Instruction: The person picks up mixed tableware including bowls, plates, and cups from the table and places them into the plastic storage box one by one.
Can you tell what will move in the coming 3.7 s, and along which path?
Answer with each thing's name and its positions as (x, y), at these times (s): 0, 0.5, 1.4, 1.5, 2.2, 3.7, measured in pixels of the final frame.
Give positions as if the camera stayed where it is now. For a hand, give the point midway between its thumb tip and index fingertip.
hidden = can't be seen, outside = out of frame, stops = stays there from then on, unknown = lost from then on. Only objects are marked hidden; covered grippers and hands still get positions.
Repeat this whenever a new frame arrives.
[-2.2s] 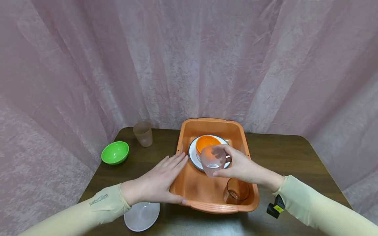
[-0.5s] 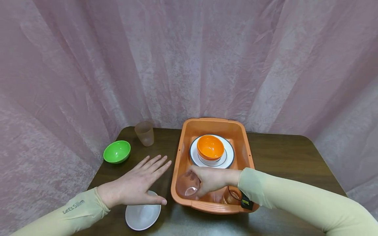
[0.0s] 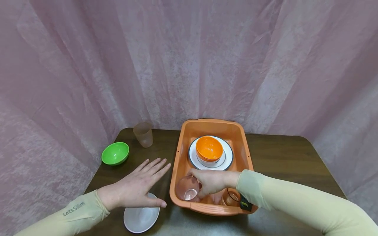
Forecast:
right hand: (190, 188) (192, 175) (223, 176) (225, 177) (217, 180) (170, 168)

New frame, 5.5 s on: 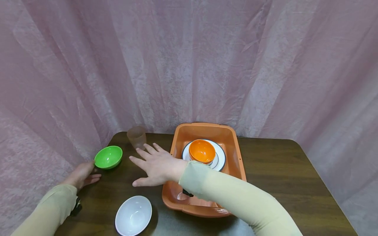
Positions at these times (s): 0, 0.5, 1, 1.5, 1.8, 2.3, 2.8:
green bowl: (109, 157) (109, 157) (111, 155) (112, 156) (111, 157) (111, 156) (117, 151)

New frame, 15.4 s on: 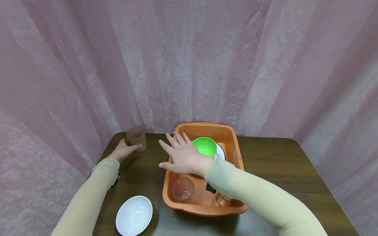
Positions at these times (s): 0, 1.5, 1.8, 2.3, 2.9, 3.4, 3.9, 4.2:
frosted peach cup: (137, 138) (137, 138) (137, 138) (137, 137) (138, 135) (140, 134) (153, 137) (163, 141)
left hand: (132, 142) (139, 143) (139, 143) (137, 140) (138, 136) (143, 137) (156, 141) (165, 144)

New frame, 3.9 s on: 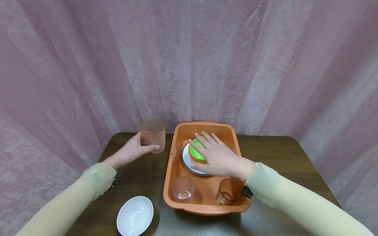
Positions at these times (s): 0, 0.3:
frosted peach cup: (153, 135) (164, 138)
left hand: (156, 140) (164, 143)
right hand: (188, 151) (197, 153)

